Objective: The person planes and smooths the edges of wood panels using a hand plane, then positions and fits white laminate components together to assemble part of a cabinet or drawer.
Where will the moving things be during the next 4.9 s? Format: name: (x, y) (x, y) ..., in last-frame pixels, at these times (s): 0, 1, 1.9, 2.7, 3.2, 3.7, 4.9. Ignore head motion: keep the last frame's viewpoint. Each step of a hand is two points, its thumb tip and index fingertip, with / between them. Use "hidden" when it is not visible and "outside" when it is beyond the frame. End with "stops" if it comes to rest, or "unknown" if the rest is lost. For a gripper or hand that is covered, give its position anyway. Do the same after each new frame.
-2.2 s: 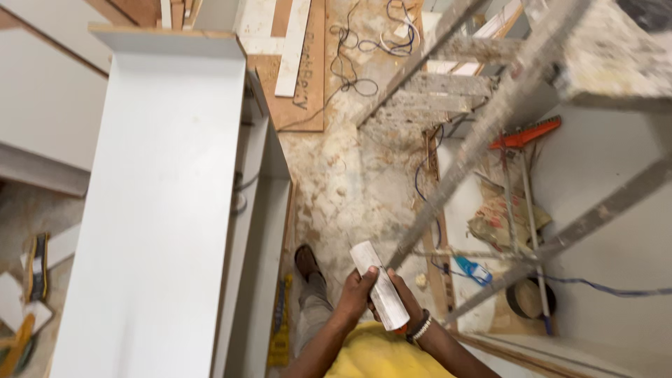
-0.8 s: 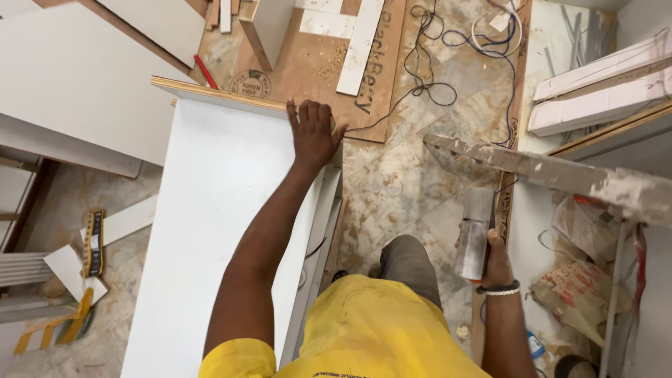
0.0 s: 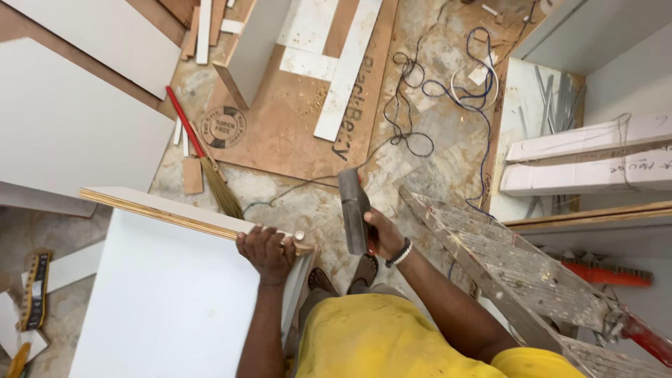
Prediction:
metal hand plane with red knob and handle: (354, 211) (346, 236) (361, 205) (280, 244) (241, 236) (120, 189) (117, 197)
left hand: (287, 235)/(280, 235) (291, 236)/(285, 234) (289, 232)/(281, 233) (117, 200)/(108, 188) (101, 196)/(125, 184) (108, 192)/(129, 185) (96, 196)/(119, 184)
right hand: (370, 215)/(349, 218) (361, 247)/(345, 231) (373, 214)/(365, 192) (297, 270)/(287, 245) (253, 254)/(247, 237) (103, 199)/(123, 185) (87, 192)/(106, 192)

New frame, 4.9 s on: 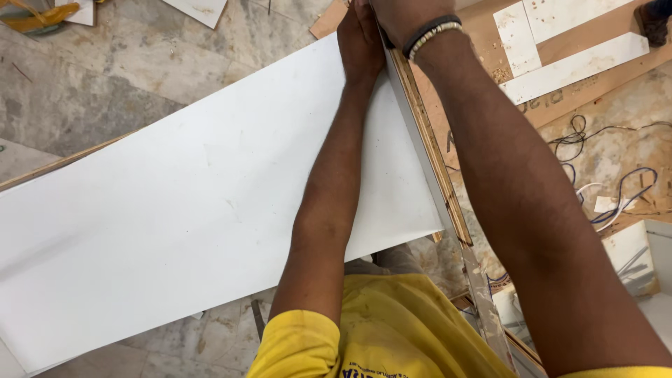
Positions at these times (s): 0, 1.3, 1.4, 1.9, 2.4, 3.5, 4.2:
metal hand plane with red knob and handle: (384, 29) (380, 20) (414, 92) (453, 162) hidden (503, 229) (527, 230)
left hand: outside/(375, 5) (371, 5)/(377, 6) (361, 0)/(373, 7) outside/(375, 5) outside (449, 191)/(421, 162) (444, 162)/(420, 136)
right hand: outside/(381, 11) (371, 34)/(378, 18) (408, 125)/(413, 101) (442, 196)/(449, 173) outside/(379, 1) (529, 236)/(501, 220) (551, 233)/(516, 219)

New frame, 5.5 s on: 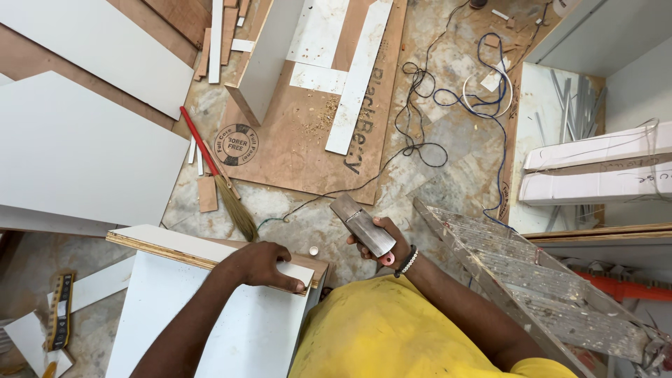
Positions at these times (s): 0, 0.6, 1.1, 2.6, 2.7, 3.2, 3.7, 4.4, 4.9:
metal hand plane with red knob and handle: (363, 227) (369, 236) (371, 238) (324, 250) (321, 257) (325, 265) (323, 263) (269, 256) (338, 228)
left hand: (297, 293)/(282, 262) (318, 289)/(298, 271) (318, 278)/(305, 270) (239, 242)/(189, 260) (236, 246)/(193, 266) (230, 262)/(202, 267) (228, 261)/(201, 268) (230, 262)/(200, 267) (237, 249)/(194, 270)
right hand: (376, 218)/(351, 224) (381, 227)/(358, 234) (384, 229)/(362, 237) (324, 234)/(317, 250) (320, 241)/(317, 258) (321, 248)/(322, 264) (316, 245)/(318, 262) (264, 238)/(271, 254) (333, 211)/(339, 222)

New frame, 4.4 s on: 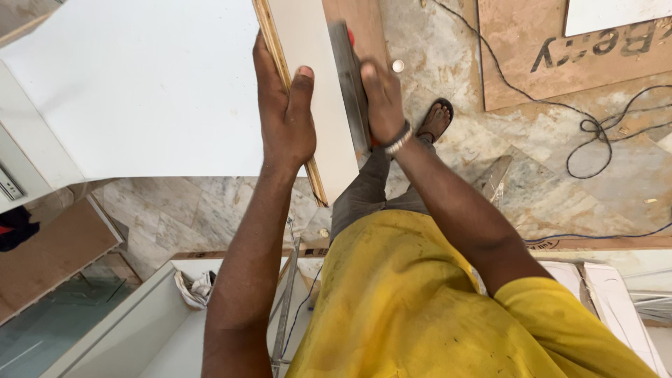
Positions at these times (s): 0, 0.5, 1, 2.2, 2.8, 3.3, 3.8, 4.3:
metal hand plane with red knob and handle: (351, 88) (433, 150) (480, 176) (386, 182) (367, 131) (369, 120) (375, 132) outside
left hand: (302, 71)/(268, 25) (322, 78)/(253, 31) (364, 185)/(361, 157) (342, 129)/(279, 77) (332, 135)/(310, 87) (337, 140)/(307, 91) (325, 70)/(282, 17) (301, 8)/outside
right hand: (370, 68)/(356, 86) (456, 134)/(442, 147) (520, 166)/(492, 172) (406, 167)/(385, 169) (389, 119)/(376, 134) (387, 103)/(377, 122) (394, 118)/(373, 121) outside

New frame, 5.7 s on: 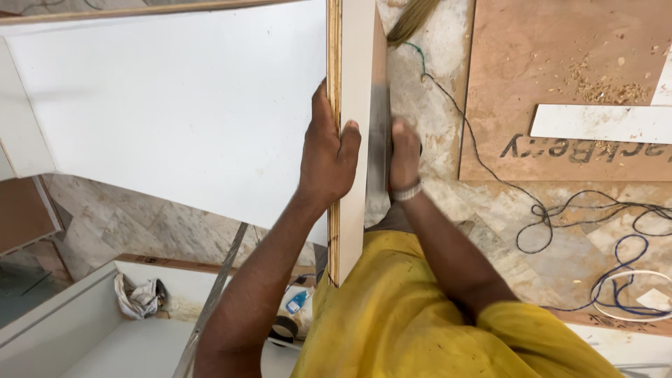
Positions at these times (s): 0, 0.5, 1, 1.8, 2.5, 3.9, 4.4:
metal hand plane with red knob and handle: (379, 139) (381, 131) (383, 139) (403, 39) (443, 220) (382, 153) (423, 12)
left hand: (350, 119)/(328, 71) (349, 117)/(326, 69) (352, 117)/(326, 69) (355, 111)/(329, 64) (363, 210)/(370, 197) (373, 161)/(320, 108) (356, 152)/(319, 100)
right hand: (403, 112)/(386, 101) (403, 94)/(387, 85) (408, 121)/(388, 113) (421, 20)/(401, 31) (467, 215)/(444, 212) (402, 140)/(387, 148) outside

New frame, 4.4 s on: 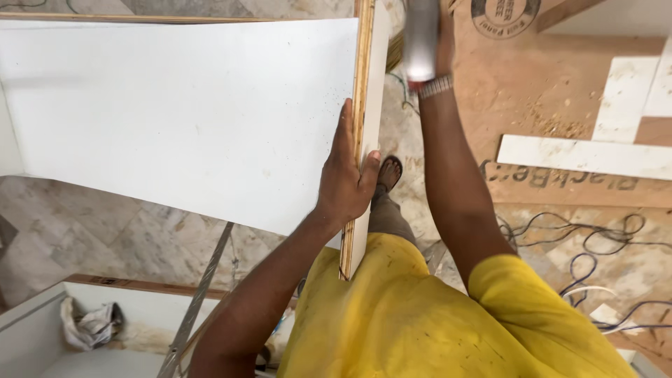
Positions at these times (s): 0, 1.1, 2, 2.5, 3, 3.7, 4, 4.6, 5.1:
metal hand plane with red knob and handle: (421, 37) (365, 257) (362, 58) (347, 165) (349, 117) (351, 34) (396, 10) (444, 224) (491, 192)
left hand: (374, 150)/(343, 102) (373, 18)/(387, 19) (356, 42)/(345, 18) (356, 45)/(348, 22) (355, 40)/(349, 18) (347, 26)/(342, 6) (351, 27)/(349, 7) outside (399, 191)/(372, 132)
right hand: (451, 25)/(434, 27) (356, 276)/(372, 258) (347, 92)/(367, 89) (329, 177)/(348, 166) unknown

